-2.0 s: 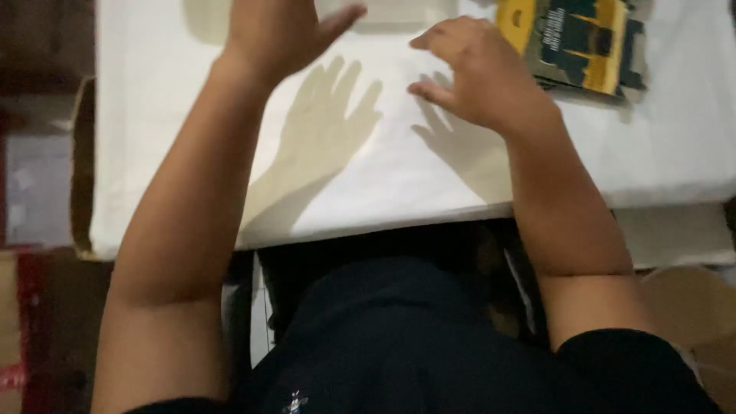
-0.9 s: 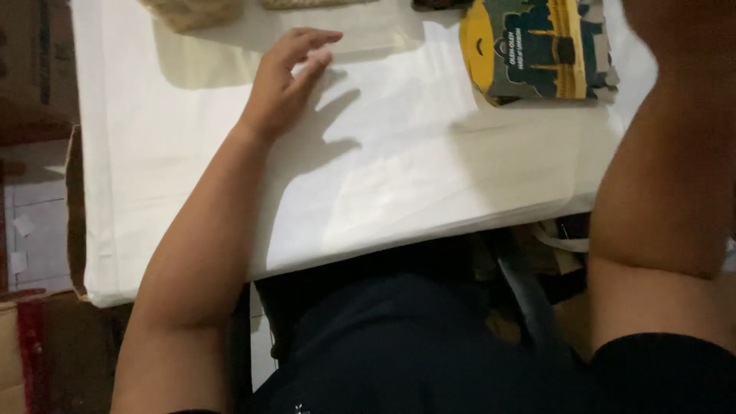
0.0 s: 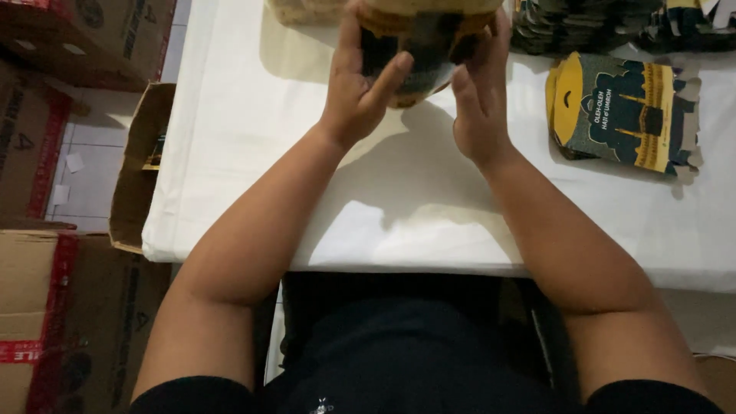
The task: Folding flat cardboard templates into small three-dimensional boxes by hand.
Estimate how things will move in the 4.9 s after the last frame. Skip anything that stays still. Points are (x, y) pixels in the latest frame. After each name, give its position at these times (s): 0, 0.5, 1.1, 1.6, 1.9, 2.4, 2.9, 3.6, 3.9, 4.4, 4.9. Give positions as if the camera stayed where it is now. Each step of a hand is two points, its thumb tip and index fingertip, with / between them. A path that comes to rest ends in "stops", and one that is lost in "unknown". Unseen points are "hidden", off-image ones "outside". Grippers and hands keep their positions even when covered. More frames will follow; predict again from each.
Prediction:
green and yellow cardboard gift box: (421, 44) (414, 46) (450, 52) (441, 54) (439, 57) (448, 71) (446, 69) (443, 69) (427, 52) (458, 54) (444, 57)
left hand: (404, 56)/(381, 2) (428, 81)/outside (438, 95)/(423, 57) (400, 57)/(412, 44) (406, 42)/(404, 13) (433, 94)/(434, 62) (424, 94)/(428, 70) (417, 93)/(402, 40) (390, 63)/outside (452, 87)/(451, 41) (444, 91)/(436, 74)
right hand: (459, 66)/(484, 1) (446, 97)/(488, 8) (442, 93)/(464, 39) (466, 71)/(464, 45) (483, 72)/(474, 29) (450, 100)/(498, 45) (443, 94)/(448, 67) (432, 112)/(459, 67) (450, 85)/(485, 51) (472, 79)/(473, 57) (456, 94)/(475, 75)

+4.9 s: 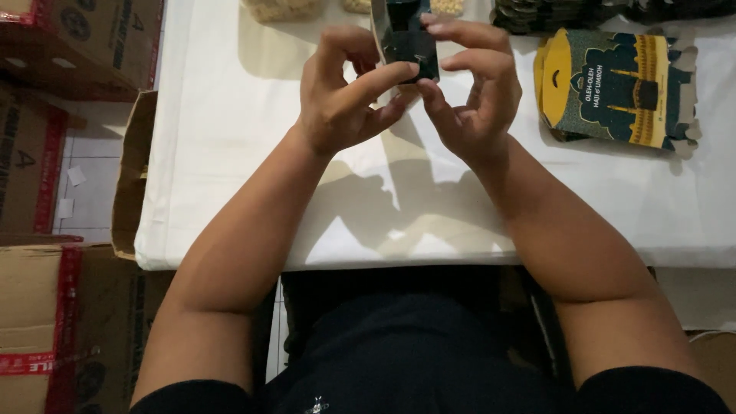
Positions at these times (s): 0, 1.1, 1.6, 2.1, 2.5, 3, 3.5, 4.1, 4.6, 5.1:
green and yellow cardboard gift box: (405, 48) (388, 35) (417, 36) (425, 49) (429, 45) (426, 45) (400, 50) (400, 53) (391, 38) (401, 32)
left hand: (418, 82)/(407, 66) (395, 59)/(364, 18) (392, 53)/(376, 34) (405, 72)/(404, 46) (410, 73)/(399, 45) (403, 69)/(400, 46) (397, 68)/(404, 46) (403, 75)/(405, 55) (393, 50)/(390, 40) (381, 36)/(360, 13)
right hand: (425, 85)/(444, 64) (405, 123)/(401, 53) (465, 48)/(462, 32) (425, 52)/(432, 50) (428, 55)/(434, 60) (440, 52)/(430, 50) (430, 65)/(414, 33) (417, 56)/(409, 34) (417, 55)/(424, 31) (442, 41)/(460, 9)

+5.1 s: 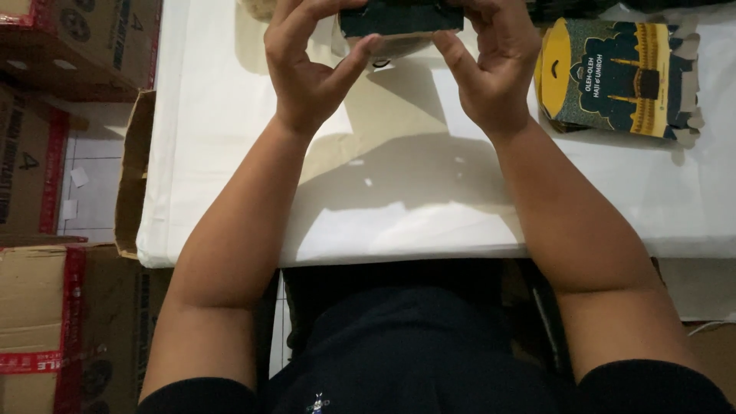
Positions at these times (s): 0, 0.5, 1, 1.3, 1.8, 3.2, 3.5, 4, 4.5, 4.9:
green and yellow cardboard gift box: (397, 25) (393, 37) (405, 40) (405, 49) (414, 53) (410, 33) (401, 40) (408, 60) (407, 56) (409, 17)
left hand: (376, 30)/(355, 7) (358, 26)/(333, 4) (381, 70)/outside (415, 105)/(383, 7) (424, 98)/(397, 47) (422, 96)/(391, 3) (386, 64)/(365, 11) (393, 99)/(377, 37) (401, 97)/(376, 27) (372, 27)/(364, 3)
right hand: (438, 34)/(456, 1) (419, 64)/(465, 7) (418, 118)/(417, 46) (429, 117)/(418, 58) (410, 71)/outside (423, 51)/outside (419, 66)/(454, 11) (410, 90)/(443, 37) (410, 90)/(441, 32) (440, 39)/outside

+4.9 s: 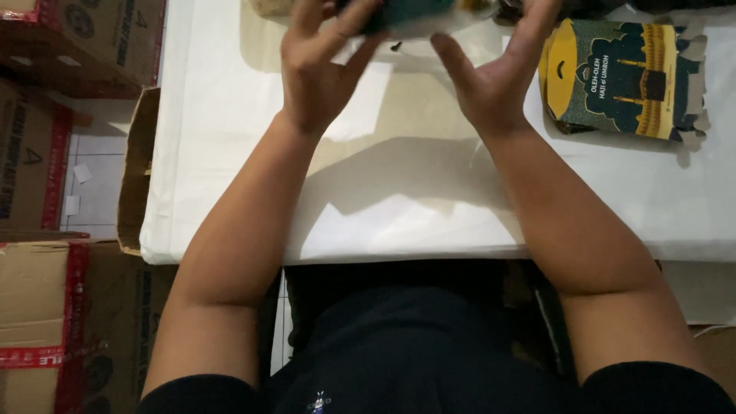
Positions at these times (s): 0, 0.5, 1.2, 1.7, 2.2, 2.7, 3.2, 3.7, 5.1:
green and yellow cardboard gift box: (414, 16) (435, 16) (392, 38) (412, 51) (395, 50) (385, 54) (392, 54) stops
left hand: (377, 26)/(369, 2) (372, 18)/outside (414, 81)/outside (398, 73)/(400, 2) (396, 83)/(393, 18) (347, 26)/(349, 2) (383, 36)/(370, 26) (386, 45)/outside (369, 30)/(365, 19)
right hand: (445, 39)/outside (467, 12)/outside (456, 17)/(446, 14) (462, 46)/(439, 31) (443, 44)/(446, 41) (417, 58)/(429, 24) (422, 46)/(436, 15) (429, 47)/(461, 8) (445, 36)/outside

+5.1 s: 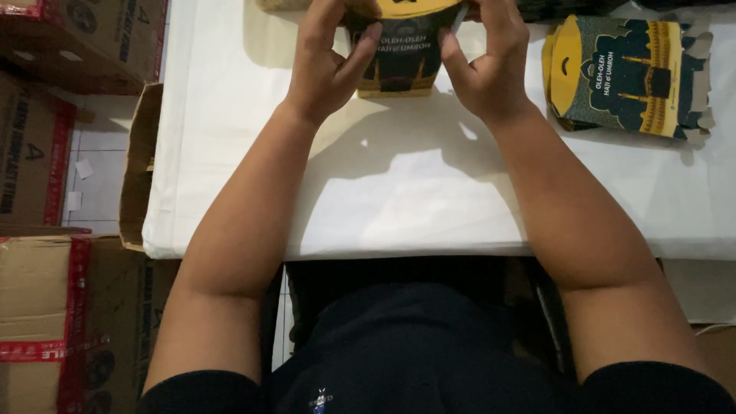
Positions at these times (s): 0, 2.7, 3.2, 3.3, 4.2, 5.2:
green and yellow cardboard gift box: (627, 76) (627, 76) (642, 85) (640, 78) (394, 55) (378, 53)
left hand: (374, 24)/(370, 14) (401, 37)/(378, 15) (416, 78)/(411, 58) (413, 78)/(411, 57) (352, 22)/(353, 2) (405, 80)/outside
right hand: (450, 31)/outside (458, 93)/(478, 58) (617, 143)/(652, 87) (641, 133)/(649, 95) unknown

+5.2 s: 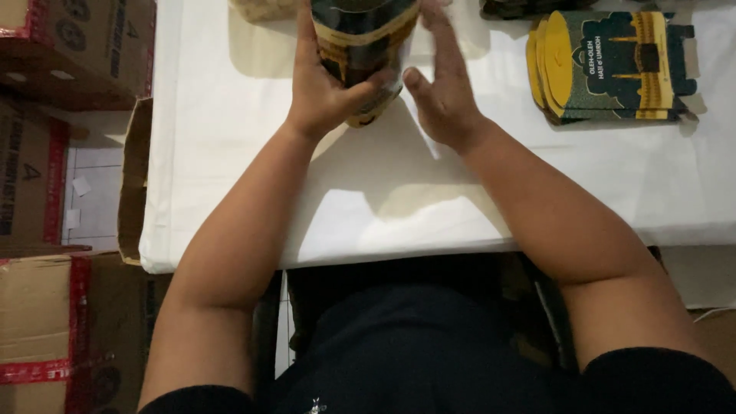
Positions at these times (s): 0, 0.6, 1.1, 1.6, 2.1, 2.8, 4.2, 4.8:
green and yellow cardboard gift box: (360, 48) (393, 45) (394, 51) (398, 63) (400, 58) (398, 57) stops
left hand: (389, 74)/outside (391, 76)/(379, 23) (381, 45)/outside (406, 89)/(404, 49) (399, 84)/(389, 51) (393, 87)/(378, 42) (415, 94)/(404, 59) (399, 84)/(393, 68)
right hand: (408, 75)/(415, 8) (424, 54)/(419, 8) (453, 57)/(448, 10) (412, 89)/(430, 31) (408, 79)/(412, 47) (406, 89)/(407, 45) (422, 82)/(431, 64) (414, 82)/(414, 61)

